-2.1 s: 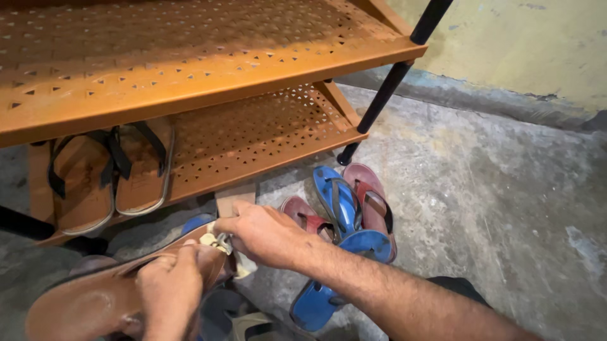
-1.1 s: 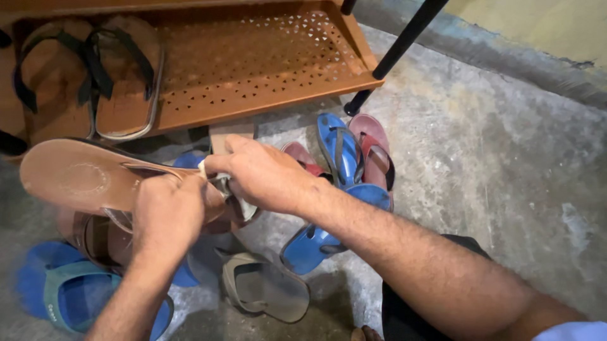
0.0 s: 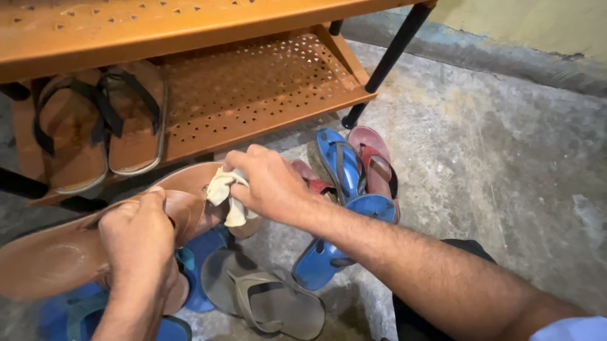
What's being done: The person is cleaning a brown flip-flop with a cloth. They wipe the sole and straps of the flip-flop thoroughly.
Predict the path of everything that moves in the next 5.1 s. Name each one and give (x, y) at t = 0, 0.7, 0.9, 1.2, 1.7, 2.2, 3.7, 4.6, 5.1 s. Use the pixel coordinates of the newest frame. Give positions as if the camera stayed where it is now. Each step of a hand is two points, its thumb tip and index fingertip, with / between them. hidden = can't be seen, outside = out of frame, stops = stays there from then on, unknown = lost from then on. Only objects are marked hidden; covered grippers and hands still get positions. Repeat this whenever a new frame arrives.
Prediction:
brown leather flip-flop: (100, 237) (192, 189) (184, 184) (174, 184) (198, 172) (173, 187) (153, 187) (148, 186) (154, 186)
cream cleaning cloth: (228, 193) (226, 234) (217, 184) (205, 195) (205, 212) (215, 201) (233, 162) (224, 171) (209, 190)
left hand: (154, 189)/(161, 212) (160, 189)/(173, 185) (151, 194)/(171, 185) (142, 195)/(168, 180) (151, 200)/(167, 204) (176, 187)/(193, 189) (136, 191)/(148, 182) (126, 186)/(140, 172) (137, 188)/(147, 178)
right hand: (235, 187)/(232, 170) (221, 215)/(206, 195) (221, 180)/(214, 162) (207, 188)/(198, 174) (202, 204)/(200, 187) (210, 211)/(207, 193) (235, 159)/(232, 148) (232, 173)/(231, 160) (225, 197)/(214, 185)

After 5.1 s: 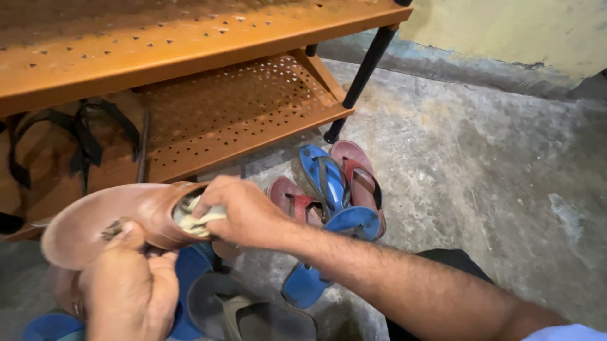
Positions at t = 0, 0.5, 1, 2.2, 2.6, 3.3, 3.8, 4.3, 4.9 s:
brown leather flip-flop: (142, 218) (149, 222) (131, 226) (144, 215) (201, 239) (112, 221) (86, 224) (123, 220) (184, 227)
cream cleaning cloth: (197, 218) (195, 227) (181, 231) (198, 183) (162, 193) (130, 182) (213, 205) (203, 216) (193, 193)
left hand: (125, 221)/(135, 210) (128, 231)/(125, 211) (105, 233)/(106, 215) (137, 213)/(140, 216) (214, 245)/(196, 245) (66, 201)/(67, 200) (83, 209)/(95, 220) (146, 220)/(145, 231) (178, 220)/(196, 218)
right hand: (213, 223)/(202, 212) (203, 235)/(192, 220) (207, 242)/(190, 233) (205, 192)/(206, 180) (191, 196)/(162, 185) (237, 218)/(235, 209) (225, 200)/(209, 188) (222, 207)/(177, 164) (210, 199)/(205, 179)

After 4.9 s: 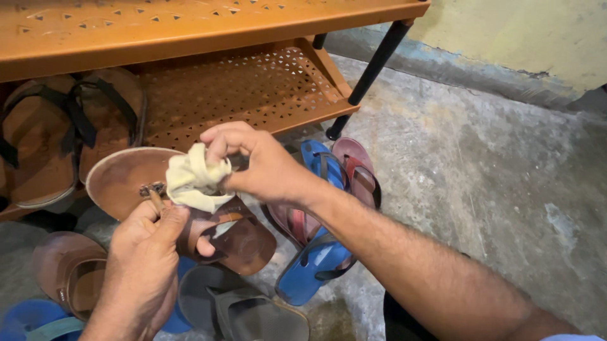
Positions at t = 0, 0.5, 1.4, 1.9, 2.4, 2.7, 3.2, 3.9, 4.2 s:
brown leather flip-flop: (185, 213) (183, 211) (163, 207) (179, 211) (177, 203) (195, 211) (146, 178) (94, 178) (167, 192)
cream cleaning cloth: (197, 178) (204, 168) (218, 198) (216, 169) (197, 151) (192, 168) (217, 169) (240, 163) (237, 138)
left hand: (180, 205)/(198, 204) (177, 201)/(194, 206) (171, 204)/(180, 213) (200, 209)/(197, 222) (211, 209)/(197, 223) (218, 223)/(198, 222) (151, 185)/(150, 194) (31, 195)/(59, 183) (114, 248)/(117, 254)
right hand: (214, 185)/(210, 164) (237, 167)/(226, 154) (225, 206)/(220, 192) (220, 181)/(219, 164) (198, 167)/(184, 133) (205, 176)/(179, 152) (226, 182)/(213, 164) (229, 167)/(224, 154) (233, 157)/(221, 134)

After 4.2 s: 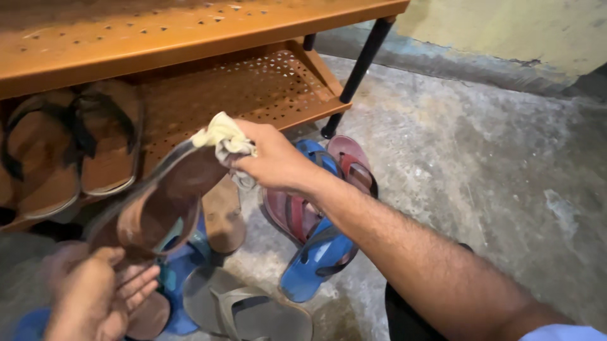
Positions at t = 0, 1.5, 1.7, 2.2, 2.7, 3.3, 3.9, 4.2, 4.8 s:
brown leather flip-flop: (161, 199) (149, 201) (143, 206) (116, 219) (108, 221) (114, 211) (100, 201) (99, 217) (110, 237)
cream cleaning cloth: (228, 142) (195, 178) (181, 177) (212, 172) (147, 186) (206, 158) (218, 183) (193, 197) (186, 222)
left hand: (116, 257)/(120, 263) (158, 222)/(178, 241) (167, 225)/(190, 239) (135, 232)/(147, 229) (169, 226)/(174, 217) (114, 236)/(99, 226) (114, 221)/(108, 223) (152, 229)/(132, 211) (151, 216)/(158, 215)
right hand: (225, 161)/(212, 139) (207, 185)/(186, 164) (201, 180)/(180, 169) (237, 173)/(213, 160) (177, 194)/(155, 181) (229, 158)/(205, 146) (217, 179)/(220, 169) (195, 209)/(169, 176) (205, 239)/(162, 228)

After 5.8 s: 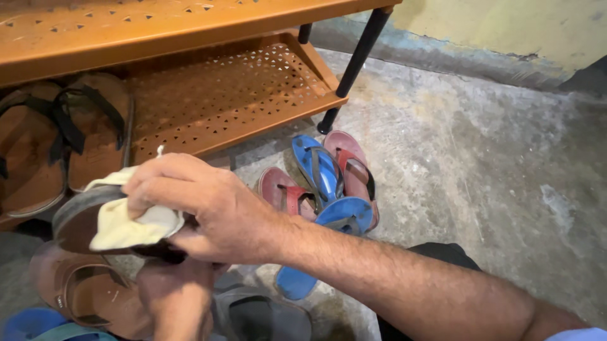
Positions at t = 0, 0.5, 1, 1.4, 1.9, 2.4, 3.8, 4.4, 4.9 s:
brown leather flip-flop: (114, 232) (103, 215) (97, 205) (100, 219) (103, 221) (94, 236) (131, 214) (186, 216) (201, 236)
cream cleaning cloth: (135, 216) (219, 186) (210, 157) (203, 164) (217, 133) (166, 175) (204, 166) (213, 142) (181, 161)
left hand: (206, 225)/(188, 213) (98, 219)/(99, 223) (65, 207)/(131, 207) (110, 208)/(154, 202) (116, 207)/(147, 208) (153, 207)/(169, 213) (128, 206)/(149, 209) (189, 239)/(144, 210) (214, 230)/(173, 226)
right hand: (161, 231)/(148, 215) (235, 186)/(219, 177) (203, 159)/(210, 144) (200, 172)/(197, 150) (219, 136)/(216, 117) (188, 194)/(168, 185) (205, 207)/(185, 179) (208, 184)/(193, 172) (189, 213)/(174, 201)

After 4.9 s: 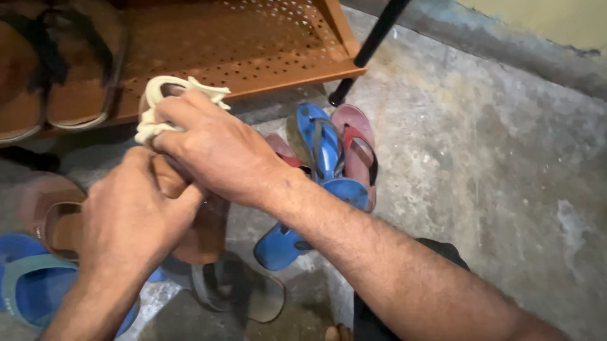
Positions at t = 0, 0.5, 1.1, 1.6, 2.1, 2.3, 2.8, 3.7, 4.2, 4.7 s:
brown leather flip-flop: (185, 189) (161, 153) (157, 192) (156, 191) (166, 199) (158, 194) (173, 197) (128, 179) (159, 193) (161, 196)
cream cleaning cloth: (171, 104) (163, 109) (138, 154) (161, 159) (134, 159) (162, 166) (144, 148) (144, 165) (147, 154) (138, 156)
left hand: (199, 186)/(158, 174) (188, 141)/(173, 162) (149, 174)/(151, 192) (144, 181)/(146, 192) (189, 196)/(175, 202) (155, 183)/(158, 193) (177, 190)/(168, 201) (146, 184)/(138, 178) (175, 200)/(166, 199) (180, 206)/(172, 201)
right hand: (173, 163)/(158, 147) (195, 139)/(158, 99) (169, 173)/(144, 144) (181, 173)/(157, 160) (161, 163)/(140, 144) (183, 178)/(162, 162) (167, 158)/(144, 137) (173, 181)/(148, 154) (174, 162)/(149, 144) (162, 169)/(146, 146)

